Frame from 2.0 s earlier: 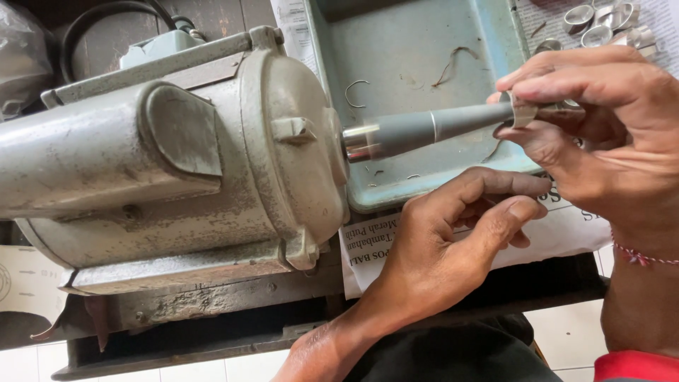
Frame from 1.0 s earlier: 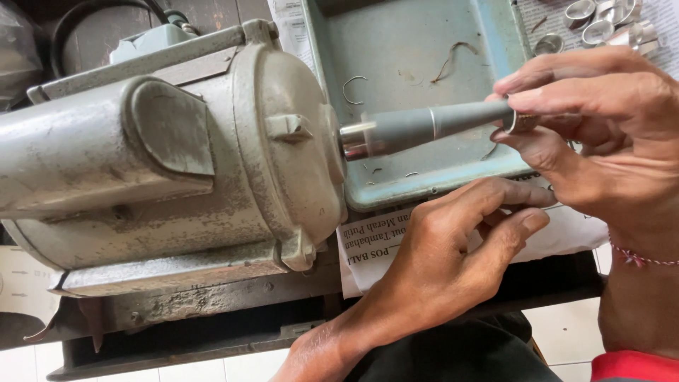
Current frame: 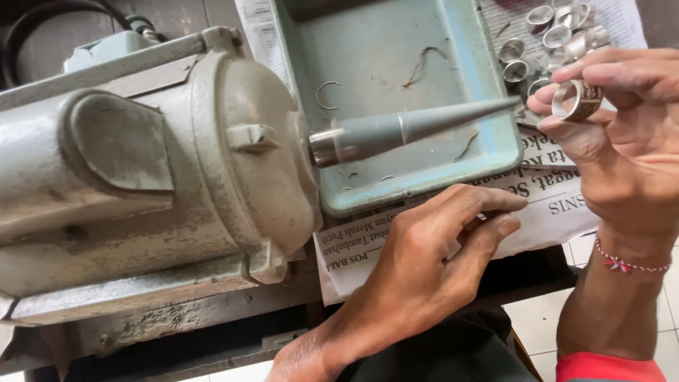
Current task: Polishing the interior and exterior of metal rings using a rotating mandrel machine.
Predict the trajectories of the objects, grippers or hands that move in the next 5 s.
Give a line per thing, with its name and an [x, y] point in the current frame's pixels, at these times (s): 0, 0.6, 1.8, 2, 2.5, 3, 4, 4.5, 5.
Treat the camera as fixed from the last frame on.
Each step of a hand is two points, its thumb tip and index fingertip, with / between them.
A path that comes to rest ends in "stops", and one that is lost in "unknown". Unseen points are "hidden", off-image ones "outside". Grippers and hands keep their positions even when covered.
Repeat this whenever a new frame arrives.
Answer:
wide patterned silver ring: [576, 101] [541, 176] [518, 188] [515, 187] [510, 188] [506, 188] [496, 189] [506, 192] [498, 189]
left hand: [514, 222]/[527, 202] [511, 213]/[514, 173] [509, 212]/[499, 197] [501, 205]/[497, 192] [488, 191]/[489, 187] [480, 191]/[486, 171] [487, 199]/[500, 170] [496, 206]/[499, 166] [507, 217]/[479, 151]
right hand: [545, 114]/[599, 77] [529, 196]/[555, 160] [484, 195]/[523, 162] [498, 204]/[524, 164] [539, 194]/[524, 171] [525, 190]/[527, 174] [559, 189]/[544, 179] [531, 217]/[536, 150] [510, 202]/[515, 167]

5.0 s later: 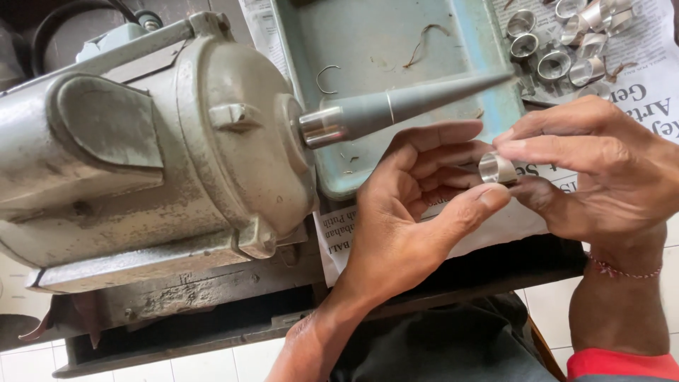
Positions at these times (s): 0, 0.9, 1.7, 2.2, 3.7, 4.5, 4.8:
wide patterned silver ring: [496, 169] [541, 124] [540, 79] [475, 94] [447, 100] stops
left hand: [502, 197]/[476, 130] [483, 173]/[478, 133] [480, 179]/[486, 147] [482, 179]/[485, 155] [482, 183]/[480, 158] [482, 187]/[483, 162] [487, 188]/[485, 162]
right hand: [511, 183]/[517, 146] [517, 155]/[567, 111] [510, 99]/[554, 53] [475, 111]/[486, 68] [450, 110]/[455, 76] [451, 117]/[450, 69] [446, 119]/[451, 68]

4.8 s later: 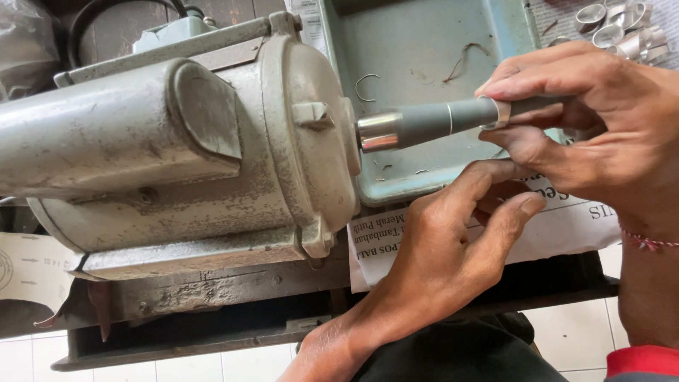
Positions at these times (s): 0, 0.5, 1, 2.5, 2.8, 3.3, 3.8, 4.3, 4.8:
left hand: [535, 203]/[532, 178] [535, 204]/[532, 179] [537, 204]/[532, 182] [543, 210]/[541, 190] [544, 212]/[539, 197] [547, 216]/[547, 193] [549, 221]/[547, 196] [551, 225]/[549, 200] [550, 226]/[540, 220]
right hand: [493, 134]/[507, 85] [493, 135]/[504, 86] [491, 131]/[494, 86] [482, 141]/[508, 92] [487, 140]/[514, 97] [492, 139]/[522, 90] [490, 140]/[505, 83] [486, 125]/[492, 90] [485, 128]/[494, 86]

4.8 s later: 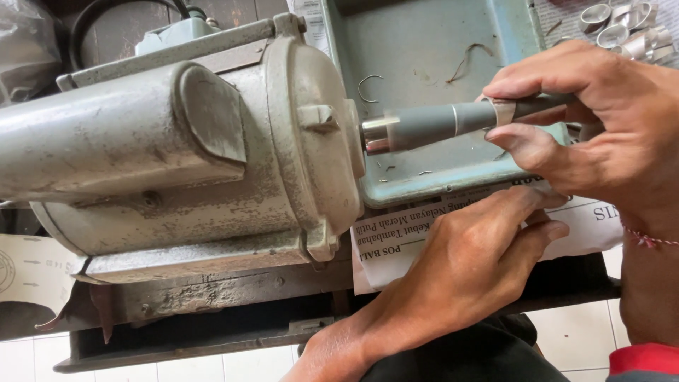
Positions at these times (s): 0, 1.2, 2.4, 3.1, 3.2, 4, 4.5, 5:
wide patterned silver ring: [503, 111] [502, 115] [497, 112] [498, 115] [498, 116] [525, 108] [571, 168] [559, 186]
left hand: [556, 229]/[545, 222] [558, 236]/[554, 222] [555, 239]/[554, 220] [559, 238]/[557, 216] [559, 238]/[557, 216] [561, 234]/[561, 213] [570, 211]/[555, 161] [550, 210]/[551, 179]
right hand: [490, 131]/[499, 89] [487, 125]/[498, 90] [485, 124]/[480, 94] [482, 126]/[484, 91] [484, 131]/[489, 89] [515, 114]/[516, 86] [574, 174]/[594, 150] [570, 196]/[584, 186]

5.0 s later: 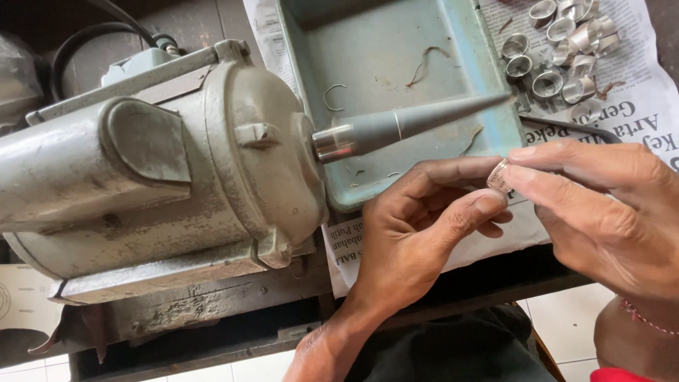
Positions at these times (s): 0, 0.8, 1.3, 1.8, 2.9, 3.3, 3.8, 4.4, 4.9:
wide patterned silver ring: [501, 177] [500, 179] [501, 172] [499, 170] [484, 176] [507, 168] [528, 128] [525, 90] [471, 111]
left hand: [492, 201]/[494, 172] [481, 190]/[482, 159] [475, 191]/[475, 160] [472, 189]/[473, 157] [479, 195]/[465, 161] [464, 185]/[456, 159] [461, 182]/[463, 169] [471, 186]/[474, 173] [471, 188]/[477, 178]
right hand: [516, 186]/[520, 176] [542, 197]/[526, 193] [531, 179]/[521, 173] [518, 168]/[511, 158] [497, 197]/[494, 151] [510, 187]/[524, 147] [521, 155]/[544, 108] [504, 113]/[537, 62] [464, 133]/[474, 90]

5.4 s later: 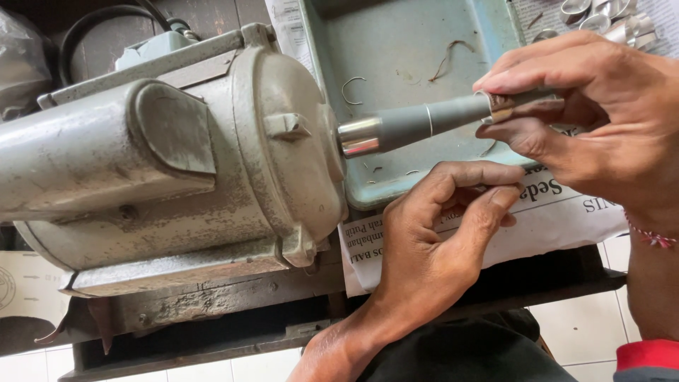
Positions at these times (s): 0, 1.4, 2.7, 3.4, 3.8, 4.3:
left hand: [506, 190]/[514, 179] [509, 193]/[519, 183] [514, 196]/[527, 186] [523, 203]/[533, 191] stops
right hand: [488, 126]/[503, 81] [480, 122]/[486, 83] [490, 122]/[486, 89] [477, 127]/[477, 80] [473, 125]/[471, 81] [478, 117]/[472, 94]

